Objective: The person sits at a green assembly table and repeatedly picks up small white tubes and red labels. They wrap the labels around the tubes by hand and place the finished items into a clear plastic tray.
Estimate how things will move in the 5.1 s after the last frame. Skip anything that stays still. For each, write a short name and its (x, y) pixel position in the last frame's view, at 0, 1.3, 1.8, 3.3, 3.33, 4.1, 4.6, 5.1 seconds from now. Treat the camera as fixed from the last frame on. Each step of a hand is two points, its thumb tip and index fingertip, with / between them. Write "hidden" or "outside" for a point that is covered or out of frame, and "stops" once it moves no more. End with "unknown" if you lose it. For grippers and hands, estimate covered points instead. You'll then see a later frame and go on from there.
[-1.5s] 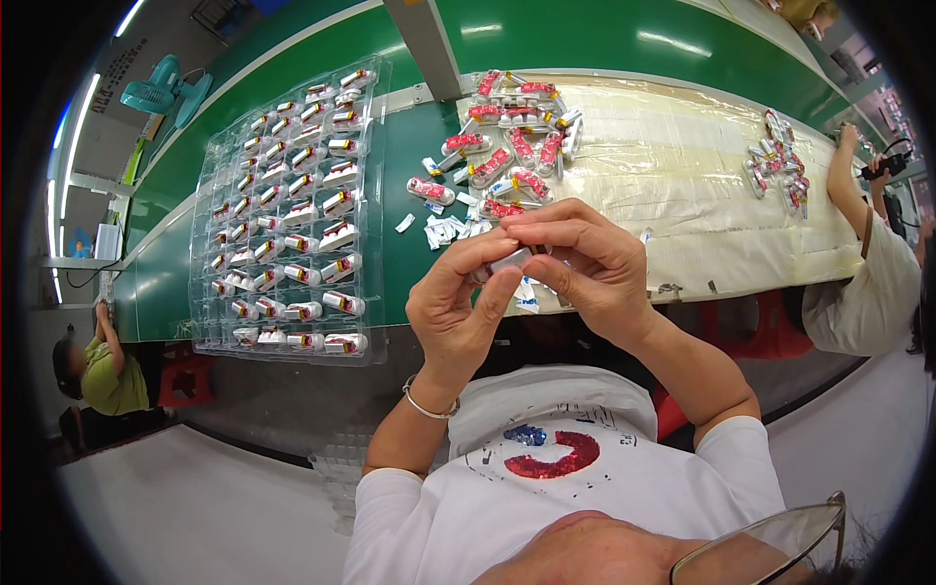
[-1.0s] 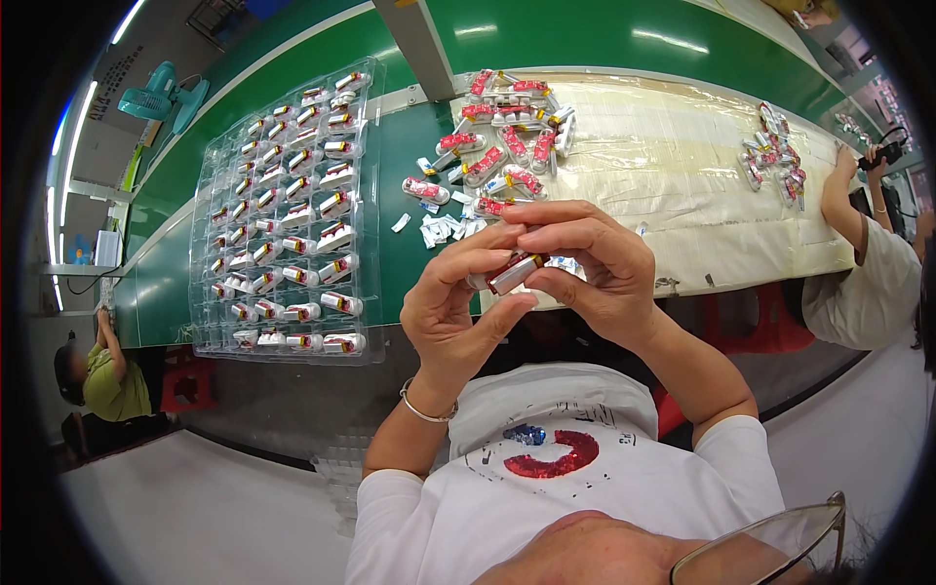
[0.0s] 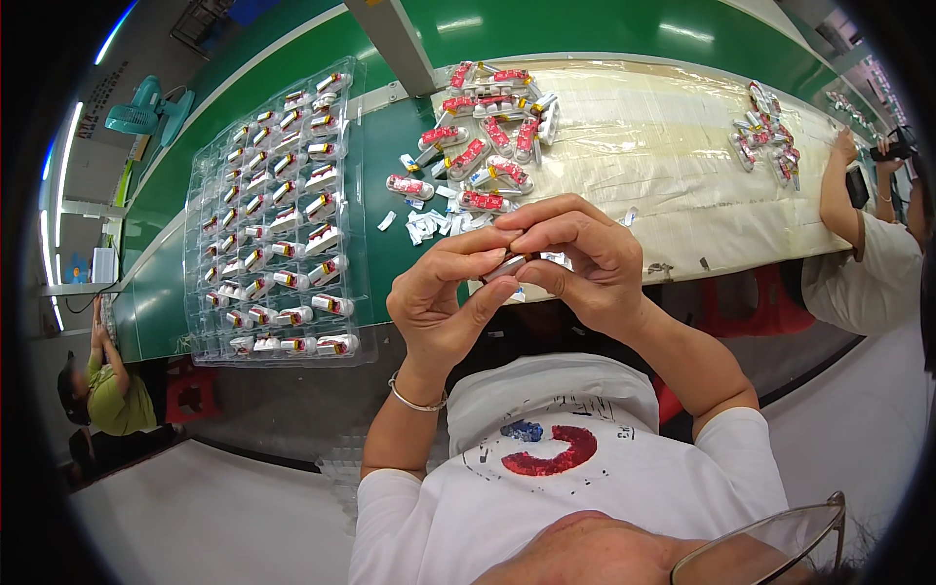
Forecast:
white module with red circuit board and battery: (506, 266) (216, 331) (215, 321) hidden hidden (226, 324) stops
white module with red circuit board and battery: (526, 137) (526, 137) (539, 135) (606, 176) (622, 175) (580, 235) (555, 251) (554, 252)
white module with red circuit board and battery: (548, 123) hidden hidden (578, 154) (576, 156) (557, 145) stops
left hand: (513, 283)/(499, 255) (216, 330)/(210, 320) (216, 324)/(213, 315) (559, 174)/(579, 143) (555, 172)/(576, 138) (559, 209)/(570, 211) (546, 218)/(555, 218) (546, 218)/(555, 221)
right hand: (520, 277)/(519, 247) (554, 165)/(546, 135) (578, 152)/(580, 137) (631, 178)/(628, 158) (635, 177)/(631, 157) (596, 208)/(592, 178) (578, 222)/(578, 214) (582, 220)/(588, 221)

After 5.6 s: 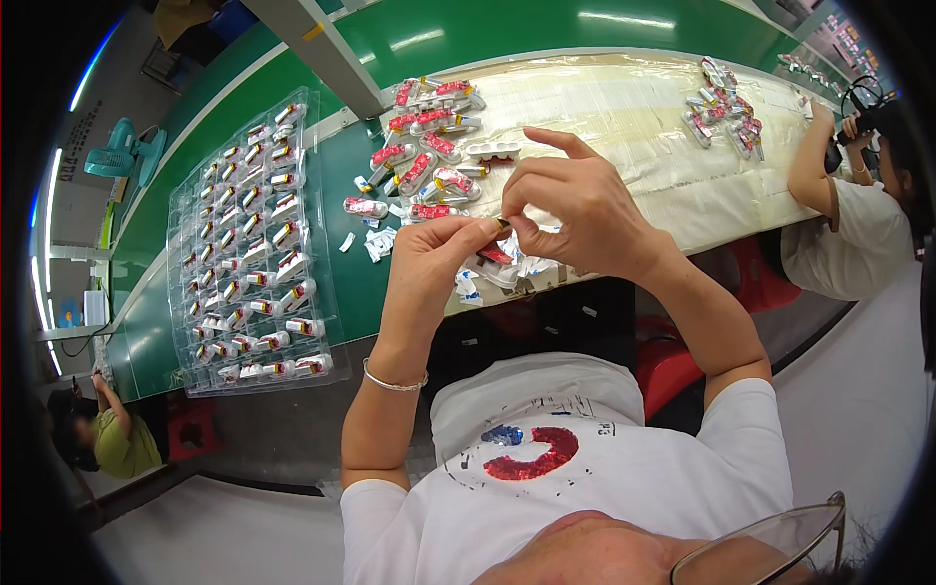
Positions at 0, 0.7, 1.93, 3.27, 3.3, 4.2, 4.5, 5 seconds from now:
white module with red circuit board and battery: (496, 257) (494, 255) (469, 219) (464, 227) (465, 227) (477, 236) stops
left hand: (489, 223)/(501, 225) (480, 219)/(501, 214) (477, 233)/(456, 198) (473, 243)/(457, 203) (473, 243)/(457, 203) (474, 251)/(451, 207) (477, 262)/(464, 232) (482, 260)/(466, 234)
right hand: (524, 209)/(525, 212) (521, 214)/(505, 195) (512, 225)/(503, 194) (512, 243)/(487, 209) (513, 243)/(487, 209) (499, 255)/(488, 204) (504, 266)/(496, 229) (505, 256)/(507, 232)

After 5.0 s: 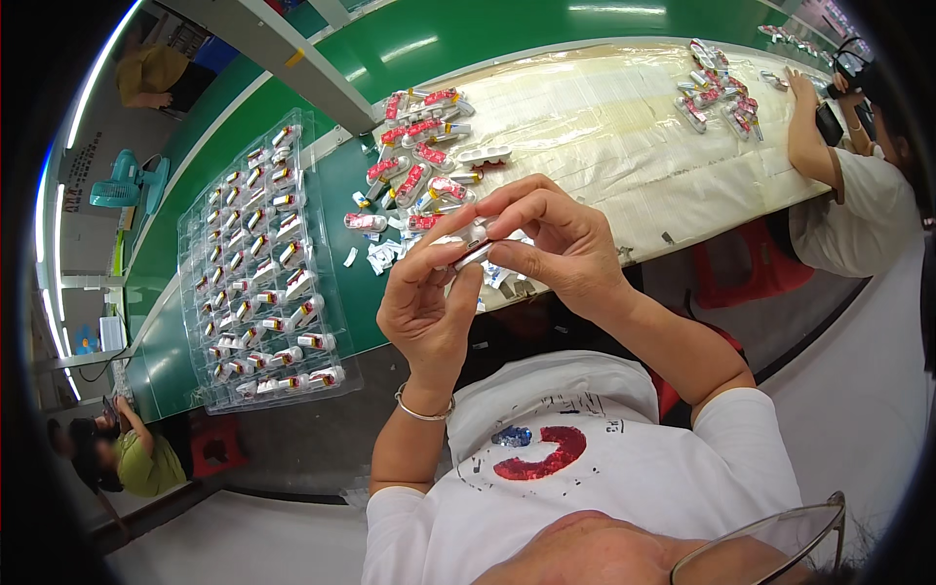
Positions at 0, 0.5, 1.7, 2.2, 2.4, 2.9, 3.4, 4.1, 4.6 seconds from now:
white module with red circuit board and battery: (468, 249) (459, 239) (454, 228) (464, 255) (383, 264) (216, 386) (222, 368) hidden hidden
white module with red circuit board and battery: (484, 155) (484, 155) (484, 155) (484, 155) (484, 155) (516, 135) (504, 143) (478, 191) (466, 256)
left hand: (475, 267)/(455, 244) (466, 252)/(447, 229) (456, 249)/(427, 210) (461, 270)/(454, 246) (378, 280)/(364, 261) (217, 385)/(211, 379) (228, 396)/(224, 383) (481, 201)/(477, 176) (459, 243)/(475, 233)
right hand: (496, 262)/(495, 238) (484, 245)/(478, 218) (480, 237)/(469, 201) (470, 258)/(459, 225) (471, 217)/(459, 185) (529, 138)/(522, 121) (511, 154)/(504, 129) (499, 209)/(500, 201) (480, 236)/(471, 218)

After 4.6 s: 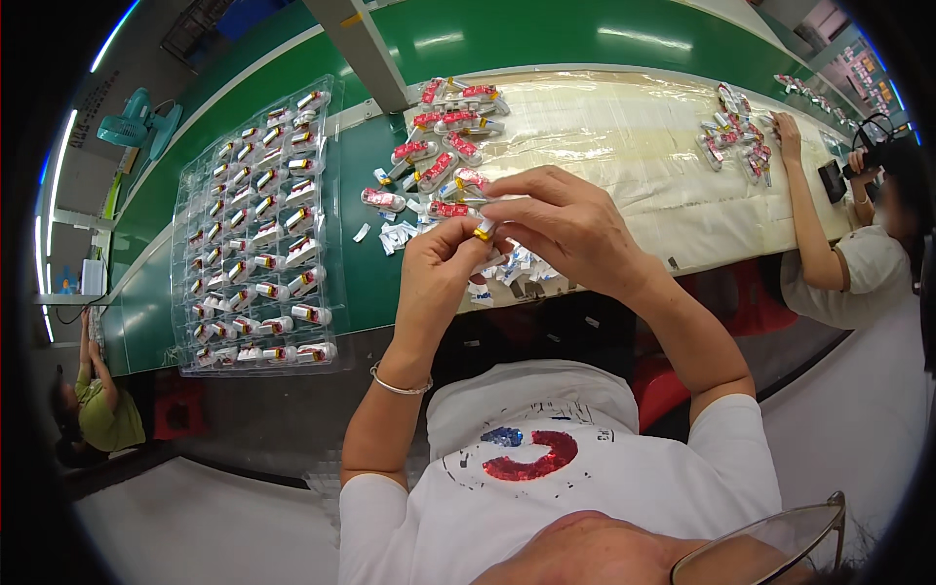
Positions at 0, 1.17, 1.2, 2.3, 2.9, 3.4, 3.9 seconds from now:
white module with red circuit board and battery: (487, 249) (484, 252) (485, 252) (485, 260) (480, 230) (472, 232) (474, 236)
left hand: (482, 235)/(498, 229) (482, 235)/(491, 232) (482, 235)/(492, 232) (478, 234)/(501, 230) (490, 243)/(471, 205) (485, 241)/(473, 210) (487, 249)/(475, 216)
right hand: (508, 231)/(503, 212) (510, 235)/(519, 228) (512, 236)/(520, 228) (518, 233)/(502, 204) (524, 222)/(518, 194) (505, 241)/(491, 211) (507, 247)/(491, 218)

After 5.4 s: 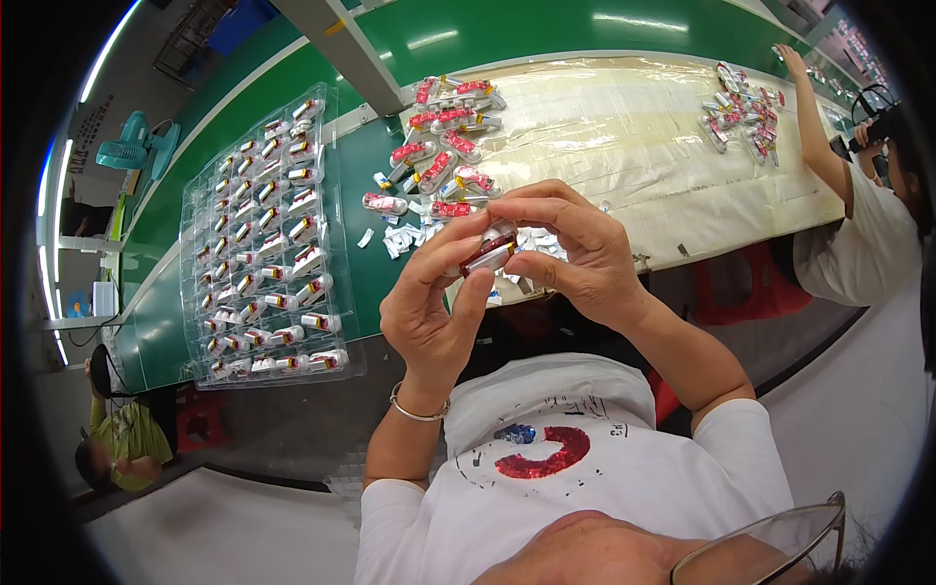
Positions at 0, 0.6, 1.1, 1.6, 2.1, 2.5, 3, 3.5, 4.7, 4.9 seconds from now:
white module with red circuit board and battery: (488, 250) (498, 262) (467, 226) (472, 225) (469, 230) (466, 227) (441, 235) (204, 368) hidden hidden
white module with red circuit board and battery: (453, 209) (453, 209) hidden hidden hidden hidden hidden (471, 188) (471, 198) (476, 200)
left hand: (487, 271)/(470, 235) (501, 276)/(482, 252) (461, 228)/(461, 207) (441, 219)/(455, 203) (471, 248)/(453, 207) (472, 249)/(458, 215) (437, 258)/(426, 228) (204, 371)/(196, 367) (456, 211)/(445, 198) (473, 205)/(462, 183)
right hand: (510, 268)/(496, 210) (515, 273)/(505, 222) (495, 218)/(483, 202) (506, 208)/(485, 202) (497, 232)/(485, 199) (484, 231)/(474, 202) (461, 235)/(448, 201) (496, 181)/(475, 168) (508, 193)/(502, 178) (509, 194)/(506, 181)

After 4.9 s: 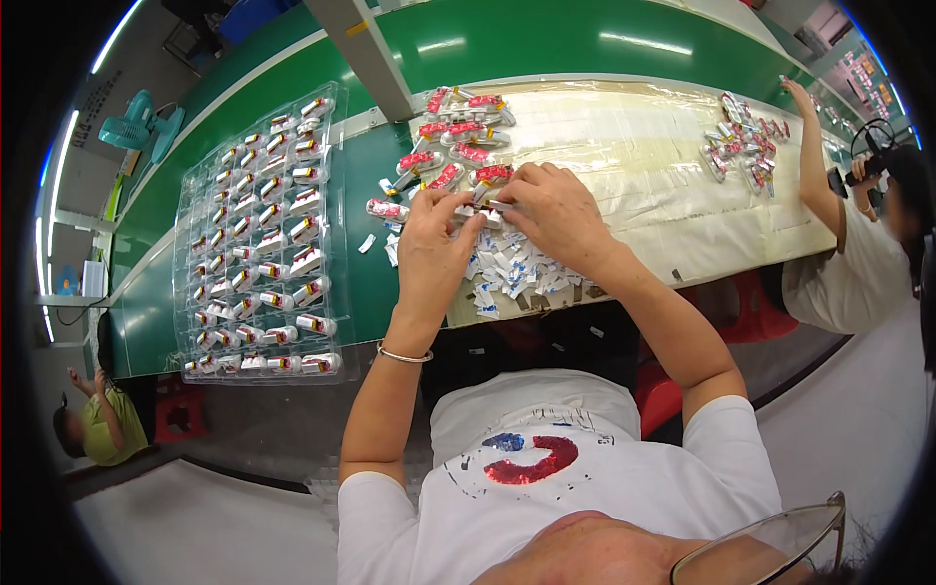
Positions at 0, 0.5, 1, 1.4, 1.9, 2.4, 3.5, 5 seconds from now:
white module with red circuit board and battery: (481, 214) (483, 234) (484, 255) (488, 259) (491, 257) (490, 254) (496, 250) (467, 250)
left hand: (478, 219)/(469, 196) (492, 229)/(489, 201) (470, 237)/(479, 231) (478, 238)/(484, 233) (480, 238)/(485, 231) (477, 235)/(483, 228) (479, 249)/(471, 209) (480, 263)/(465, 223)
right hand: (514, 210)/(512, 197) (514, 219)/(503, 206) (510, 247)/(506, 236) (511, 249)/(523, 242) (510, 254)/(527, 245) (515, 231)/(515, 230) (520, 220)/(515, 205) (506, 260)/(490, 230)

